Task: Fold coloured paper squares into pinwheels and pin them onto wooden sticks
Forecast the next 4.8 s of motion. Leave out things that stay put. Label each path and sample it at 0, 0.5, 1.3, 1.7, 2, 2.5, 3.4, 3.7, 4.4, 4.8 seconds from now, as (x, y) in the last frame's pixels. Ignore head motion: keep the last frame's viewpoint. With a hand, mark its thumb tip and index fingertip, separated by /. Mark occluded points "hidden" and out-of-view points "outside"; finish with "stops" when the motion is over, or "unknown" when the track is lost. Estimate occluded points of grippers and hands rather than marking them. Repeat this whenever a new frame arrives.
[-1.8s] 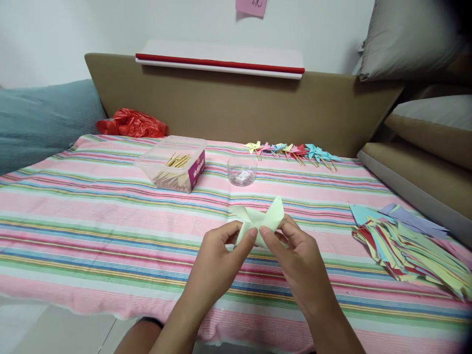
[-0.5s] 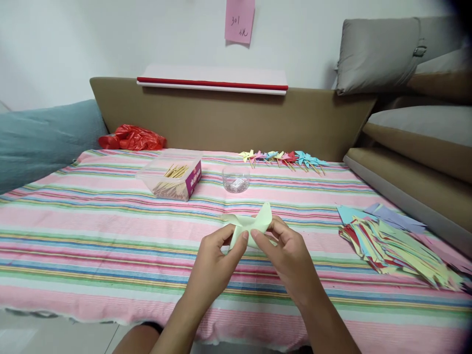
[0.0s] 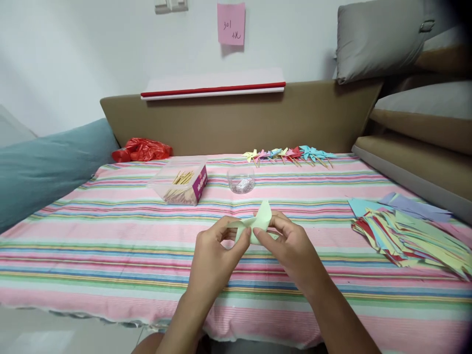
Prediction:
light green paper pinwheel: (253, 225) (247, 208) (183, 200) (168, 202) (163, 201) (168, 200) (197, 196) (224, 201) (249, 212) (256, 210)
small metal pin: hidden hidden hidden hidden hidden hidden hidden (286, 226) (272, 223) (260, 221)
left hand: (251, 229)/(250, 231) (244, 205)/(237, 209) (181, 203)/(181, 210) (164, 205)/(166, 210) (159, 203)/(161, 209) (164, 202)/(166, 207) (193, 198)/(194, 199) (219, 203)/(215, 210) (245, 212)/(238, 220) (254, 215)/(251, 220)
right hand: (254, 228)/(251, 229) (275, 201)/(266, 207) (241, 181)/(243, 183) (235, 183)/(237, 181) (237, 183)/(239, 179) (236, 180)/(238, 176) (284, 220)/(284, 220) (295, 224)/(289, 221) (293, 227)/(291, 235) (266, 219)/(264, 221)

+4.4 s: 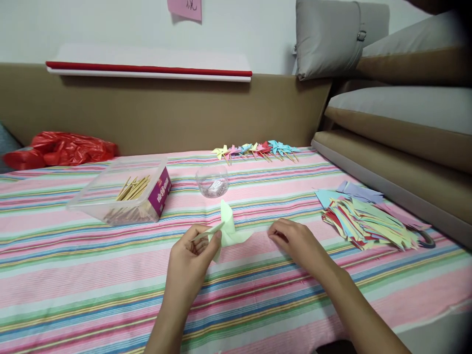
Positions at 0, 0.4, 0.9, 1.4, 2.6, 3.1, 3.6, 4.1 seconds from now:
light green paper pinwheel: (227, 230) (236, 228) (245, 233) (246, 235) (243, 258) (243, 261) (240, 241) (246, 232)
small metal pin: (254, 237) (242, 241) (247, 243) (248, 244) (247, 245) (245, 248) hidden hidden
left hand: (222, 232)/(214, 242) (235, 234)/(231, 240) (243, 237)/(236, 245) (244, 241)/(241, 247) (235, 256)/(247, 254) (233, 259)/(246, 256) (195, 248)/(202, 238) (137, 184)/(132, 184)
right hand: (274, 233)/(273, 242) (250, 239)/(247, 241) (254, 243)/(249, 247) (254, 242)/(251, 247) (267, 249)/(251, 253) (266, 250)/(248, 257) (265, 241)/(254, 243) (264, 234)/(259, 235)

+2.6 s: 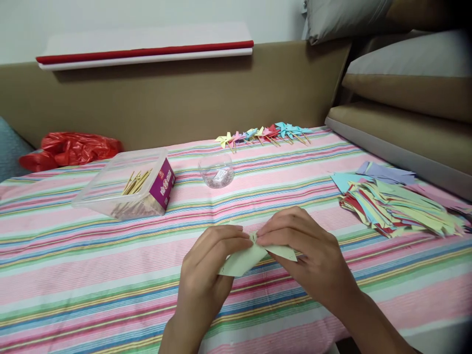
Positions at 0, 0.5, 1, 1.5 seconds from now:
light green paper pinwheel: (249, 251) (249, 255) (245, 234) (251, 224)
left hand: (240, 249)/(253, 247) (238, 253)/(253, 250) (196, 242)/(203, 232) (137, 178)/(133, 178)
right hand: (276, 241)/(258, 246) (275, 242)/(254, 251) (274, 232)/(261, 236) (273, 225)/(267, 226)

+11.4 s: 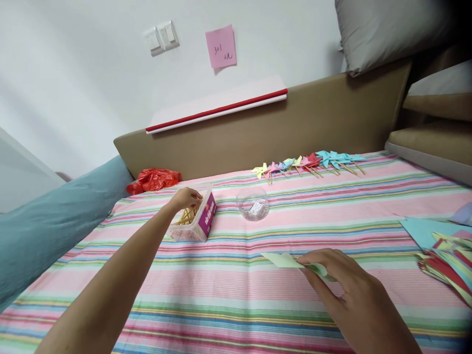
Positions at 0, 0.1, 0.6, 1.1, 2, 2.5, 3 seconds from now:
wooden stick: hidden hidden hidden hidden hidden (180, 204) (180, 176)
left hand: (203, 197)/(202, 196) (204, 198)/(203, 197) (206, 196)/(205, 196) (207, 202)/(205, 200) (194, 217)/(193, 217) (178, 208)/(177, 208) (174, 195)/(171, 196)

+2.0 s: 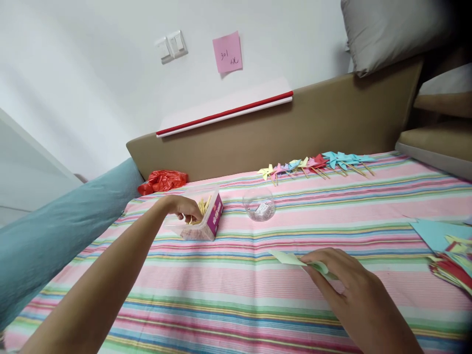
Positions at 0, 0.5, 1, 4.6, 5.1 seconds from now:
light green paper pinwheel: (294, 259) (294, 259) (296, 257) (336, 312) outside
wooden stick: hidden (189, 203) (189, 177) (322, 300) (339, 336)
left hand: (203, 216)/(201, 217) (188, 208)/(187, 207) (185, 195)/(182, 196) unknown
right hand: (312, 263)/(305, 266) (312, 264)/(305, 268) (317, 265)/(309, 268) (348, 306)/(351, 311) (372, 348)/(371, 345)

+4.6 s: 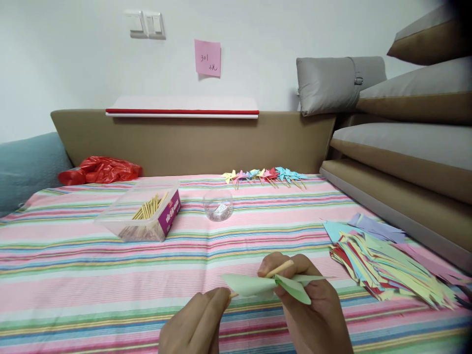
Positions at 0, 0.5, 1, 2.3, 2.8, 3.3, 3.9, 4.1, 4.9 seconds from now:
light green paper pinwheel: (268, 286) (270, 314) hidden (211, 227) (284, 179) (266, 172) stops
wooden stick: (260, 279) (268, 304) hidden (219, 269) (305, 202) hidden hidden hidden hidden
right hand: (277, 279)/(279, 284) (288, 305)/(288, 305) (285, 295)/(264, 242) (219, 302)/(229, 327) (306, 210)/(311, 225) unknown

